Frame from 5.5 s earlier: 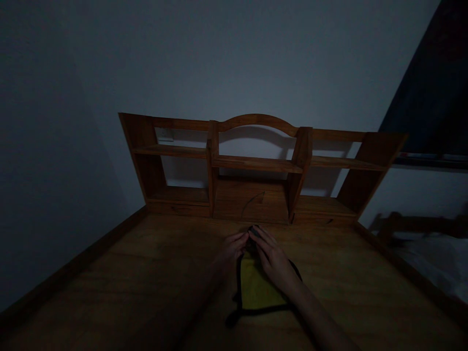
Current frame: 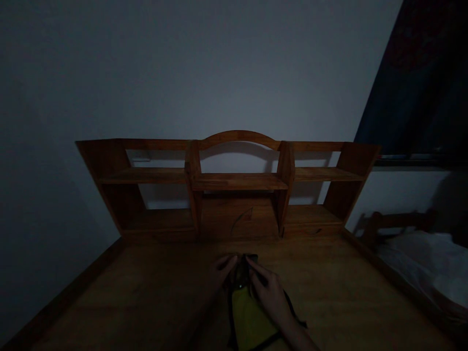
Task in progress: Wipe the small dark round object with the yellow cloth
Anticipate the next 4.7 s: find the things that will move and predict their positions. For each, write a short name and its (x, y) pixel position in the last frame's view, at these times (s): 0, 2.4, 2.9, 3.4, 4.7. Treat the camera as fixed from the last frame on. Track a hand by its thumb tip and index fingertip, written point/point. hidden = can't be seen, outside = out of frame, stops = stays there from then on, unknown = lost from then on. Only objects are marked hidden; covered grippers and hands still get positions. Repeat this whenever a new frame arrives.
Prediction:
right hand: (252, 272)/(248, 258) (243, 292)/(233, 271) (235, 295)/(228, 271) (241, 282)/(245, 255) (243, 289)/(245, 264)

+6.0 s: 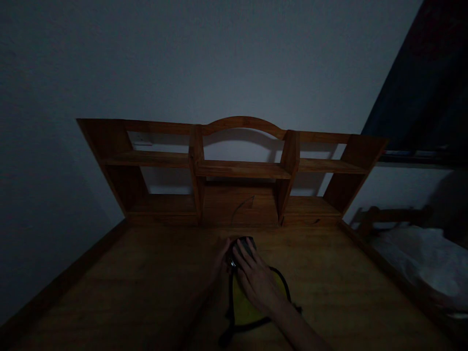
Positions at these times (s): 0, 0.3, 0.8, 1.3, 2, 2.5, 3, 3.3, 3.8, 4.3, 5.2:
right hand: (243, 271)/(236, 249) (241, 276)/(232, 254) (252, 287)/(241, 264) (242, 274)/(231, 253) (260, 288)/(244, 264) (247, 274)/(236, 250) (253, 294)/(236, 269) (263, 288)/(250, 263) (246, 271)/(237, 248) (251, 293)/(238, 269) (258, 295)/(241, 267)

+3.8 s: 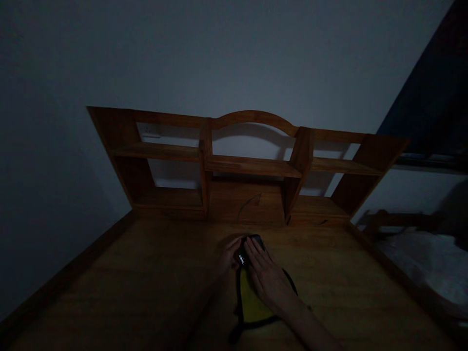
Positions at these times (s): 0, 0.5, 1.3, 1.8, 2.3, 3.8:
yellow cloth with black trim: (257, 296) (257, 297) (256, 298) (256, 298) (267, 294) (272, 290)
right hand: (254, 269)/(246, 246) (259, 291)/(247, 266) (267, 293)/(250, 265) (271, 301)/(256, 272) (290, 273)/(281, 269) (280, 256)/(272, 242)

